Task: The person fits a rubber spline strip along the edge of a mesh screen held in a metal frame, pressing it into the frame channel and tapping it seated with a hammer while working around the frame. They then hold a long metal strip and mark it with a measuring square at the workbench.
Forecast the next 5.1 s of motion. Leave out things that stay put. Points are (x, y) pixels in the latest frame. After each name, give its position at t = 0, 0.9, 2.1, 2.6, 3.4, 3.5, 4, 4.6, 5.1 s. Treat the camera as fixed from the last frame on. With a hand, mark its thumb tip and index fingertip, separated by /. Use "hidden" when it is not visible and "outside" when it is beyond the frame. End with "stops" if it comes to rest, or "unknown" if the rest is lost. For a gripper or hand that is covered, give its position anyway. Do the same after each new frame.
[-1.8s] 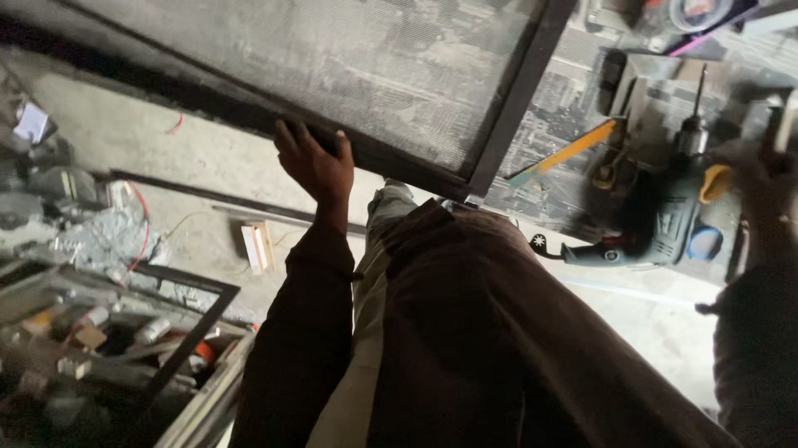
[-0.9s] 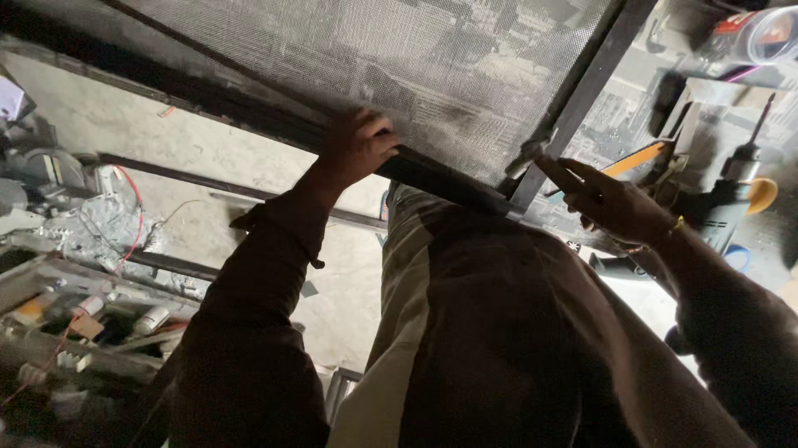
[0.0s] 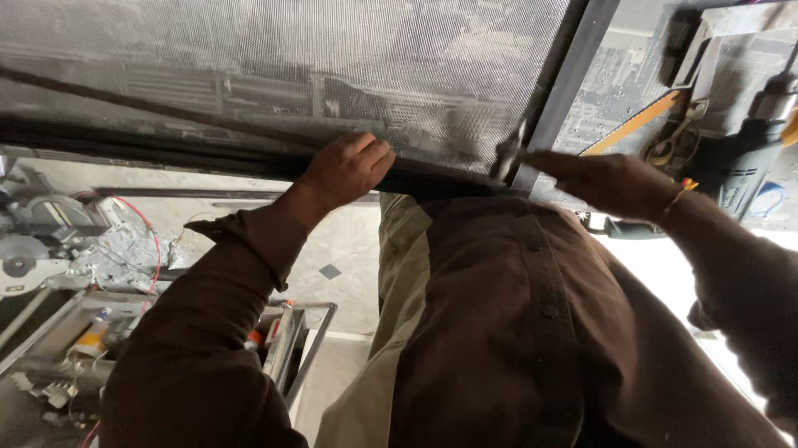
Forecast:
wooden-handled hammer: (564, 174) (573, 155) (558, 184) (569, 159) (551, 161) (542, 135) (536, 126) (511, 137) (499, 81)
long thin brown strip: (187, 116) (189, 115) (164, 107) (225, 136) (262, 154) (269, 152) (284, 153) (267, 156) (284, 134)
left hand: (383, 159)/(385, 156) (379, 155)/(377, 159) (378, 163)/(376, 167) (461, 185)/(451, 169) (472, 184)/(452, 171) (470, 191)/(454, 156) (355, 131)/(306, 133) (353, 142)/(308, 138) (310, 104)/(252, 132)
right hand: (557, 196)/(530, 160) (571, 186)/(573, 128) (571, 199)/(551, 162) (579, 191)/(587, 154) (565, 187)/(563, 159) (561, 172)/(556, 135) (577, 166)/(562, 122) (559, 171)/(532, 130) (529, 122)/(522, 73)

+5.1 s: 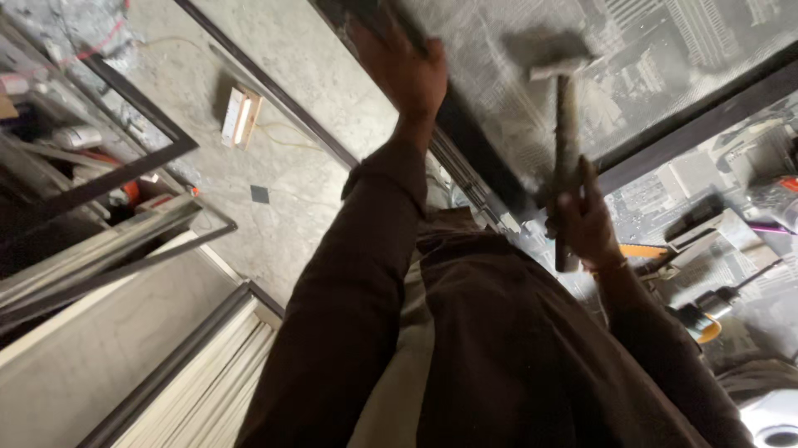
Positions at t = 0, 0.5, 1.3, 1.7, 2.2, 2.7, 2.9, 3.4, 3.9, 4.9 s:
wooden-handled hammer: (566, 149) (558, 155) (542, 88) (499, 100) (484, 42) (479, 16) (434, 34) outside outside (480, 13)
left hand: (431, 29)/outside (424, 32)/outside outside outside (411, 43)/(342, 27) (413, 42)/(333, 27) (413, 44)/(335, 20) (414, 45)/(337, 27) (416, 47)/(340, 26) outside
right hand: (562, 195)/(583, 158) (572, 191)/(582, 145) (541, 153)/(565, 120) (538, 139)/(551, 95) (502, 95)/(518, 45) (501, 77)/(508, 26) (486, 41)/outside (451, 1)/outside outside (509, 71)/(518, 21)

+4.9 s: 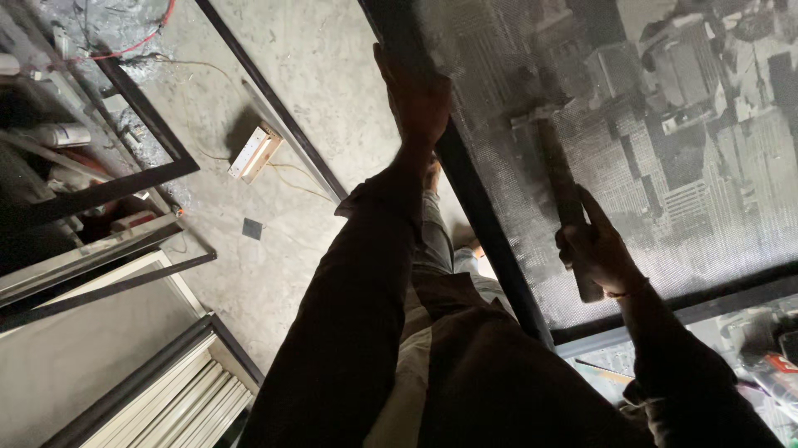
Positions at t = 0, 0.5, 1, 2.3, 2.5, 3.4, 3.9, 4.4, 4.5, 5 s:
wooden-handled hammer: (564, 193) (574, 57) (574, 57) (574, 57) (574, 57) (543, 79) (538, 88) (469, 91) (479, 97) (479, 21)
long thin brown strip: hidden outside outside outside outside (410, 26) (413, 35) hidden hidden hidden
left hand: (446, 75)/(380, 40) (407, 12)/outside outside outside outside outside outside outside outside outside
right hand: (567, 229)/(576, 188) (553, 120)/(581, 85) (394, 100)/(437, 42) (409, 112)/(453, 84) (406, 110)/(448, 75) (538, 139)/(559, 114) (532, 149)/(555, 119) (497, 150)/(515, 107) (497, 157)/(506, 126) (492, 87)/(507, 52)

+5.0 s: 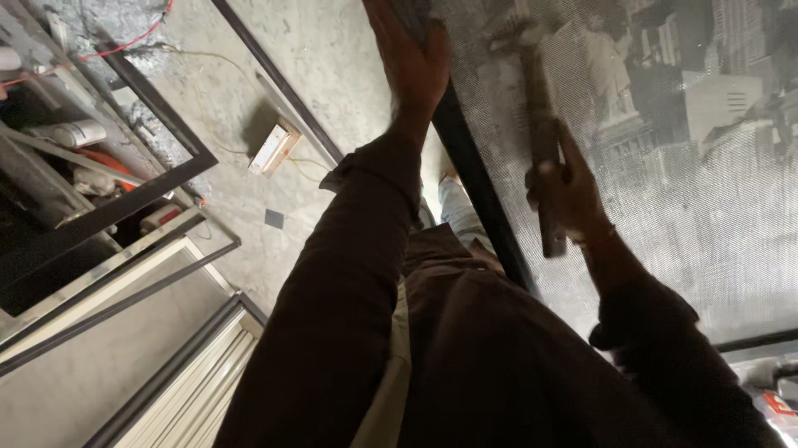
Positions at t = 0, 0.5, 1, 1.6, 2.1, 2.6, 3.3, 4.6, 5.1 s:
wooden-handled hammer: (541, 131) (502, 109) (537, 38) outside outside outside (522, 127) (602, 290) (663, 395)
dark metal frame with mesh screen: (655, 112) (655, 112) (655, 112) (655, 112) (655, 112) (655, 112) (655, 112) (633, 121) (703, 100)
left hand: (436, 17)/outside (397, 16)/outside (394, 21)/outside (401, 19)/outside (408, 17)/outside (410, 21)/(372, 2) (388, 23)/outside outside (465, 209)/(485, 177)
right hand: (541, 165)/(557, 123) (510, 142)/(520, 102) (531, 70)/(549, 34) (483, 10)/outside outside outside (530, 159)/(533, 113) (592, 320)/(602, 276) (633, 388)/(642, 387)

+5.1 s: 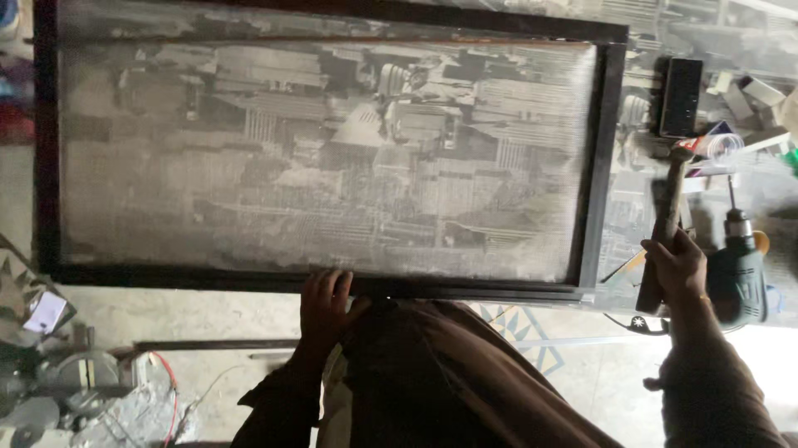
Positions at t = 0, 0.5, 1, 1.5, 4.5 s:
wooden-handled hammer: (665, 224) (642, 223) stops
dark metal frame with mesh screen: (330, 149) (350, 163) (373, 141) (369, 158) outside
long thin brown strip: (324, 40) (324, 40) (338, 26) (565, 100) hidden
left hand: (364, 297)/(347, 272) (353, 288)/(353, 272) (354, 284)/(352, 275) (382, 292)/(380, 275) (242, 66)/(248, 51)
right hand: (647, 245)/(656, 235) (610, 188)/(625, 174) (469, 53)/(470, 35) (608, 144)/(602, 135) outside

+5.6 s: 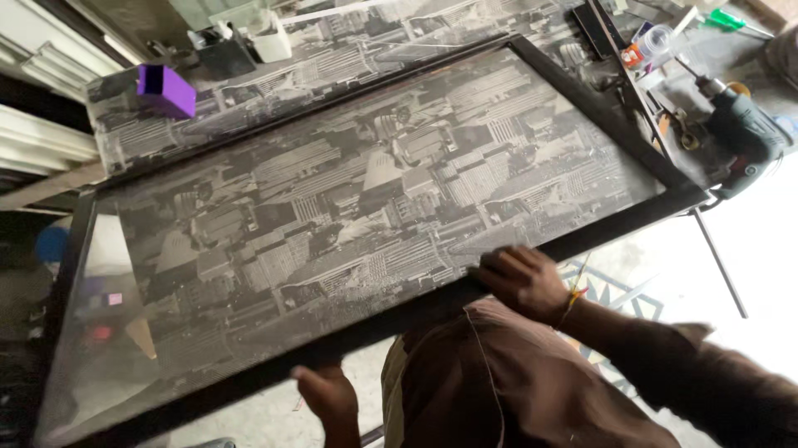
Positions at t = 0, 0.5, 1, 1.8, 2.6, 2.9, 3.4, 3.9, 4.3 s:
dark metal frame with mesh screen: (355, 224) (346, 213) (336, 201) (383, 168) (308, 223) stops
long thin brown strip: (312, 109) (310, 102) (301, 99) (372, 63) hidden hidden hidden hidden hidden
long thin brown strip: (667, 156) (667, 156) (664, 78) (553, 154) (225, 327) (91, 372) outside outside outside
left hand: (322, 358)/(310, 345) (331, 322)/(350, 330) (336, 317)/(353, 338) (405, 311)/(398, 311) (202, 373)/(218, 361) (217, 347)/(213, 358) (196, 360)/(159, 378) (203, 367)/(160, 368) (200, 365)/(159, 366)
right hand: (488, 285)/(471, 265) (470, 279)/(457, 265) (632, 167)/(646, 149) (566, 148)/(560, 144) (410, 243)/(406, 241) (280, 312)/(270, 311) (239, 318)/(225, 326) (230, 310)/(227, 311) (220, 300)/(220, 305)

